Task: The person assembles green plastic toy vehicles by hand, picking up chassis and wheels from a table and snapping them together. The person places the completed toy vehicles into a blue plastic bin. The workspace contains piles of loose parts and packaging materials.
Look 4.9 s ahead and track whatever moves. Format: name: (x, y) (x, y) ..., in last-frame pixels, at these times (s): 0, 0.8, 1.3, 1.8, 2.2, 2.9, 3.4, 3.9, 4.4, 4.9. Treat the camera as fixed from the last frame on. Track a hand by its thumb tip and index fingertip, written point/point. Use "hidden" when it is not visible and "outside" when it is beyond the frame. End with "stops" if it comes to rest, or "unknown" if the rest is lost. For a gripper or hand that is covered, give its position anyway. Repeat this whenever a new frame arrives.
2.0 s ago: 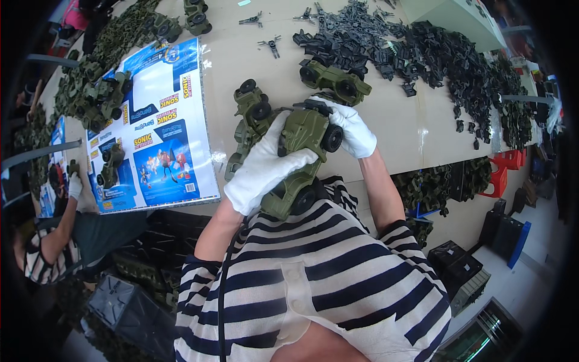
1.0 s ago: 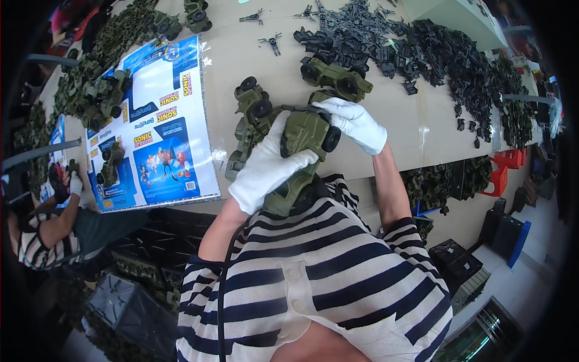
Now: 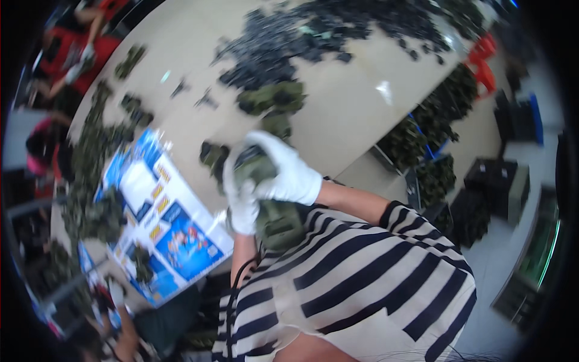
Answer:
green toy vehicle: (268, 199) (189, 205) (194, 198) stops
green toy vehicle: (137, 110) (137, 110) (132, 111) (170, 153) (172, 157) (173, 157) (161, 155) (243, 182) (284, 183) (285, 195)
black plastic bumper piece: hidden hidden hidden hidden hidden hidden (295, 41) (325, 106) (278, 127) (274, 143)
left hand: (253, 181)/(238, 150) (168, 193)/(168, 184) (150, 118)/(136, 122) (163, 155)/(142, 162) (177, 148)/(165, 151) (175, 154)/(165, 157) (157, 151)/(157, 151) (232, 188)/(226, 171) (289, 179)/(255, 151) (293, 184)/(265, 159)
right hand: (256, 188)/(252, 138) (220, 148)/(218, 140) (311, 85)/(310, 80) (259, 68)/(272, 56) (226, 79)/(229, 77) (194, 78)/(193, 77) (287, 42)/(292, 39) (330, 116)/(326, 93) (293, 121)/(272, 118) (289, 137)/(269, 141)

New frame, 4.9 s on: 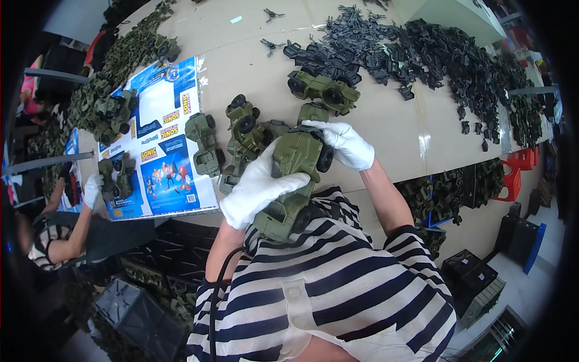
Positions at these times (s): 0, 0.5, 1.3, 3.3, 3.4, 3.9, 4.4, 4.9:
green toy vehicle: (291, 184) (297, 177) (286, 164) hidden hidden hidden hidden hidden
green toy vehicle: hidden hidden hidden (291, 155) (301, 155) (353, 157) (354, 158) (363, 171)
black plastic bumper piece: hidden hidden hidden (356, 132) (357, 131) (384, 135) (380, 122) (381, 128)
left hand: (304, 178)/(290, 141) (315, 177)/(267, 133) (264, 134)/(255, 121) (305, 155)/(303, 132) (317, 159)/(313, 129) (361, 164)/(376, 162) (370, 159)/(360, 134) (387, 168)/(381, 142)
right hand: (324, 134)/(303, 127) (316, 126)/(295, 125) (294, 116)/(290, 103) (354, 144)/(369, 127) (355, 143)/(368, 124) (383, 140)/(389, 128) (386, 128)/(376, 119) (395, 136)/(377, 123)

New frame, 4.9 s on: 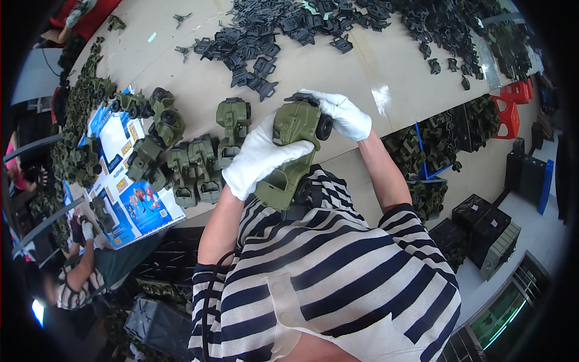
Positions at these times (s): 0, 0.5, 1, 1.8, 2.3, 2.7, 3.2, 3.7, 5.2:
green toy vehicle: (289, 154) (285, 156) (268, 163) (198, 155) hidden hidden hidden hidden hidden
green toy vehicle: (102, 214) (102, 214) (102, 214) (102, 214) (98, 208) (112, 214) (195, 171) (242, 157) (217, 173)
black plastic bumper piece: (303, 99) (298, 102) (260, 113) hidden hidden hidden hidden hidden hidden
black plastic bumper piece: hidden hidden hidden (264, 81) (308, 76) (301, 91) (292, 110) (260, 92) (231, 116)
left hand: (309, 147)/(302, 116) (302, 149)/(294, 118) (253, 151)/(251, 104) (155, 139)/(145, 131) (112, 211)/(101, 219) (119, 219)/(115, 215) (206, 199)/(199, 157) (243, 186)/(244, 145) (238, 154)/(224, 111)
right hand: (321, 102)/(300, 93) (316, 107)/(295, 98) (276, 107)/(262, 105) (260, 89)/(270, 69) (305, 81)/(306, 69) (297, 91)/(301, 84) (300, 110)/(299, 95) (280, 94)/(261, 85) (243, 124)/(233, 105)

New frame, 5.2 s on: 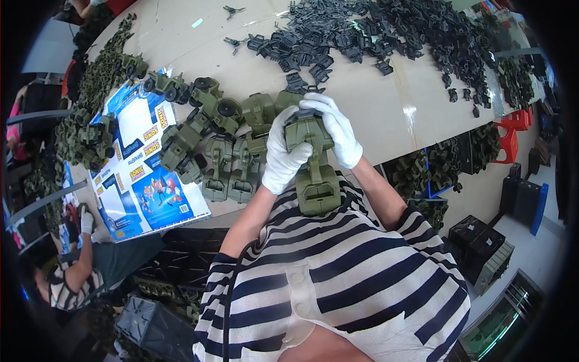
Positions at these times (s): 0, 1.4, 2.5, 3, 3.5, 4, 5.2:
green toy vehicle: (313, 163) (203, 117) stops
green toy vehicle: hidden (108, 135) (334, 129) (326, 132) (348, 155) (348, 161) (328, 132)
black plastic bumper piece: hidden (345, 113) (375, 113) (372, 111) (368, 108) (365, 114) hidden
left hand: (314, 151)/(292, 108) (105, 130)/(88, 133) (323, 168)/(335, 143) (338, 131)/(310, 100) (364, 153)/(342, 113) (364, 157)/(339, 118) (305, 122)/(290, 104)
right hand: (319, 124)/(307, 105) (342, 114)/(344, 110) (375, 119)/(379, 108) (375, 138)/(359, 131) (381, 116)/(364, 101) (378, 123)/(359, 109) (346, 104)/(344, 98)

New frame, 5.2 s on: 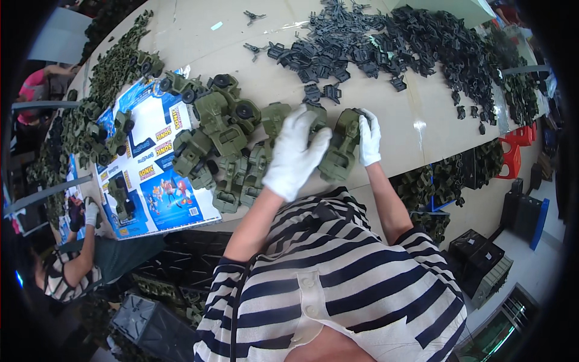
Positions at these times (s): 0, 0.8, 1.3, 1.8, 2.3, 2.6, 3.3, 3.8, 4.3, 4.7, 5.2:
green toy vehicle: (119, 134) (120, 129) (163, 178) (277, 181) (269, 170) (275, 171) (282, 153) (297, 181) (305, 182) (304, 180) (296, 185)
black plastic bumper piece: hidden (327, 88) (330, 78) (372, 119) (371, 126) (374, 134) (370, 107) (304, 118) (309, 124) (307, 126) (295, 140)
left hand: (325, 135)/(310, 117) (130, 144)/(114, 136) (170, 179)/(164, 169) (250, 174)/(273, 157) (266, 173)/(286, 163) (263, 182)/(279, 169) (287, 169)/(257, 147) (306, 177)/(285, 149) (317, 176)/(296, 152) (316, 175)/(294, 151) (297, 200)/(281, 128)
right hand: (360, 118)/(358, 112) (336, 99)/(322, 83) (335, 87)/(337, 75) (381, 128)/(375, 122) (371, 124)/(380, 118) (379, 145)/(381, 140) (362, 118)/(370, 100) (315, 120)/(294, 110) (329, 126)/(302, 118) (325, 126)/(301, 121) (315, 139)/(294, 130)

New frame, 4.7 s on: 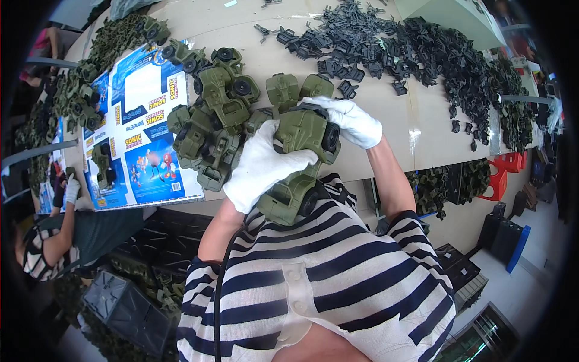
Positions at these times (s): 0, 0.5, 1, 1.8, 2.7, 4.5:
green toy vehicle: (298, 163) (289, 167) (281, 169) (255, 123) (255, 123) hidden
green toy vehicle: (103, 166) (103, 166) (103, 166) (105, 157) (222, 159) hidden
black plastic bumper piece: (309, 108) (296, 118) (284, 121) hidden hidden hidden
left hand: (313, 157)/(292, 132) (291, 179)/(283, 106) (278, 131)/(272, 111) (115, 163)/(98, 167) (207, 153)/(209, 137) (305, 143)/(280, 101)
right hand: (329, 109)/(304, 103) (318, 119)/(296, 109) (285, 132)/(288, 112) (391, 113)/(392, 109) (352, 104)/(363, 95) (311, 94)/(293, 93)

